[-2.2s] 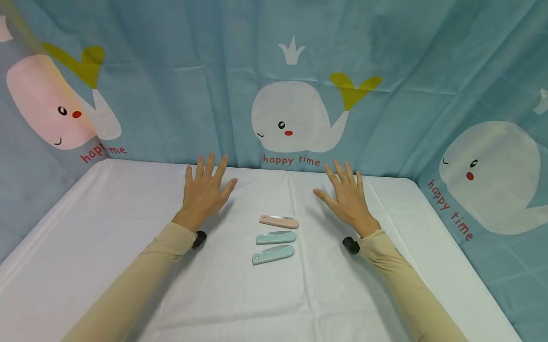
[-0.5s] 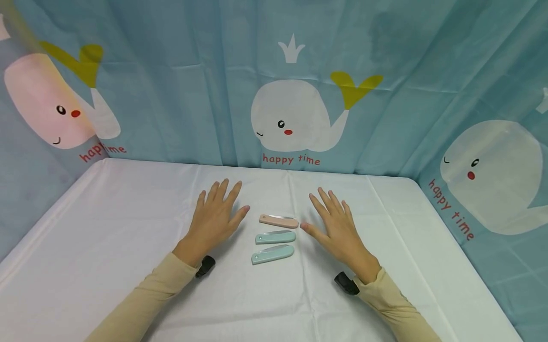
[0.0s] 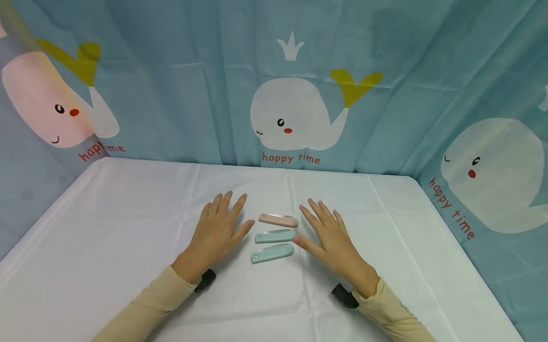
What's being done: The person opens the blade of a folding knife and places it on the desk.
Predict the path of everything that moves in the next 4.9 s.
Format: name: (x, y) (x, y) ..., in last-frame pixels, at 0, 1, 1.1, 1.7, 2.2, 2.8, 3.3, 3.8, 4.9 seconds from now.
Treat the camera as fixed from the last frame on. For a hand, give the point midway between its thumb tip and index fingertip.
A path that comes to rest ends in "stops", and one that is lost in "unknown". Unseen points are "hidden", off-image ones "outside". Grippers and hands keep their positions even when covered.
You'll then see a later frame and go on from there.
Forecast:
mint green folding knife: (272, 253) (272, 253) (272, 253) (273, 254) (275, 256) (276, 255) (278, 248) (274, 262) (273, 265)
left hand: (242, 210) (253, 232) (254, 235) (255, 254) (256, 261) (260, 262) (264, 258) (267, 256) (268, 258)
right hand: (292, 224) (281, 245) (282, 247) (283, 255) (283, 256) (283, 253) (285, 242) (280, 251) (278, 254)

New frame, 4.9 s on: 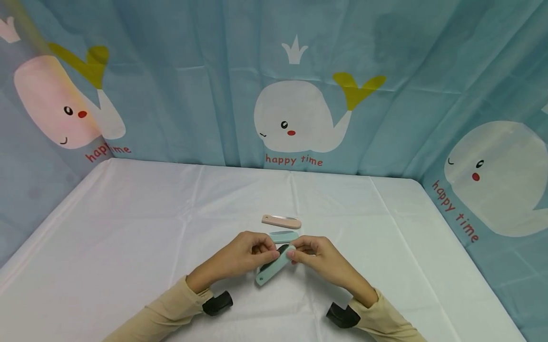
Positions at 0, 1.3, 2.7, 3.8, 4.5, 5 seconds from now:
mint green folding knife: (276, 265) (278, 259) (282, 246) (280, 248) (280, 239) (278, 228)
left hand: (271, 259) (272, 253) (258, 235) (260, 234) (255, 228) (248, 219)
right hand: (281, 255) (285, 252) (298, 238) (291, 247) (298, 237) (303, 229)

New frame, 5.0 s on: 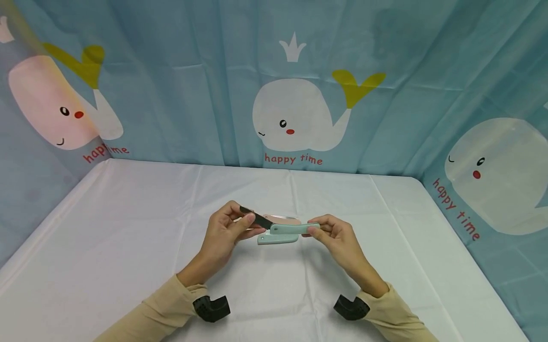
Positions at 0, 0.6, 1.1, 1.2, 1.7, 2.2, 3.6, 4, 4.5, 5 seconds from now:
mint green folding knife: (277, 228) (277, 222) (279, 219) (278, 219) (277, 216) (277, 203) (277, 197) stops
left hand: (246, 220) (241, 219) (245, 215) (245, 214) (240, 210) (240, 198) (244, 195) (244, 196) (244, 196) (251, 204)
right hand: (303, 229) (306, 222) (305, 223) (303, 224) (303, 221) (299, 208) (296, 199) (297, 197) (298, 198) (296, 207)

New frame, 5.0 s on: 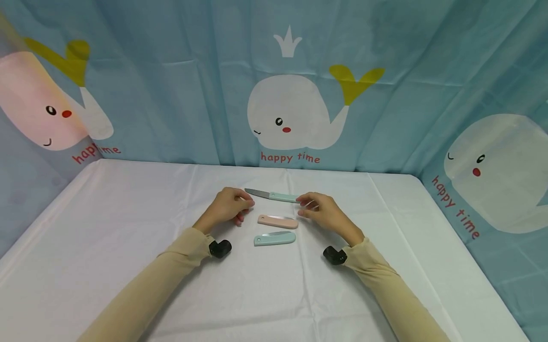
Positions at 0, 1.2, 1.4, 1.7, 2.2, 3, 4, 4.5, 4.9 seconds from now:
left hand: (247, 205) (256, 222) (256, 223) (257, 223) (262, 223) (271, 214) (269, 209) (271, 212) (266, 207)
right hand: (293, 208) (290, 225) (290, 225) (290, 225) (286, 220) (283, 209) (283, 214) (280, 214) (284, 212)

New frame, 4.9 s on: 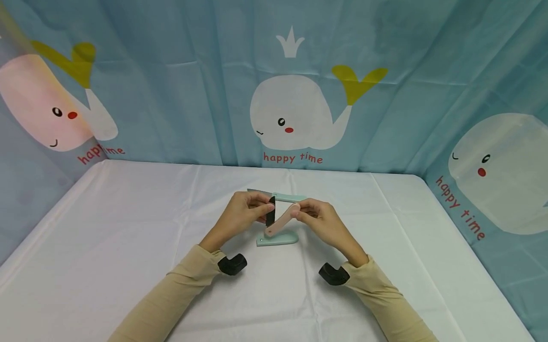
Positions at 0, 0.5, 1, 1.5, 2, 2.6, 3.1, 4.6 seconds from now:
pink folding knife: (278, 222) (279, 219) (280, 223) (281, 216) (283, 205) (284, 195) (287, 192) (278, 204)
left hand: (269, 207) (260, 200) (263, 204) (257, 201) (253, 195) (250, 190) (251, 193) (244, 199)
right hand: (286, 212) (293, 209) (289, 215) (295, 209) (301, 199) (309, 190) (311, 188) (300, 210)

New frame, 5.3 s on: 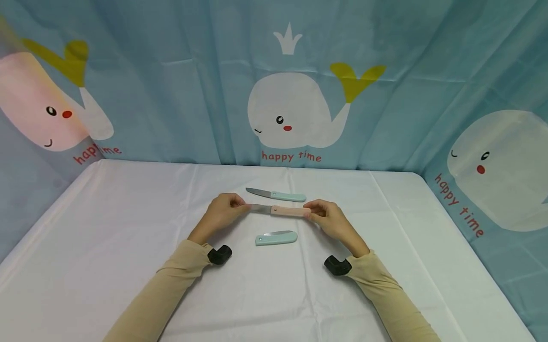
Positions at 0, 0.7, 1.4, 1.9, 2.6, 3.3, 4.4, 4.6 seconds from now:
left hand: (241, 209) (238, 206) (244, 211) (250, 222) (262, 237) (264, 242) (275, 237) (276, 237)
right hand: (300, 212) (301, 210) (302, 209) (296, 226) (291, 239) (290, 240) (284, 232) (284, 231)

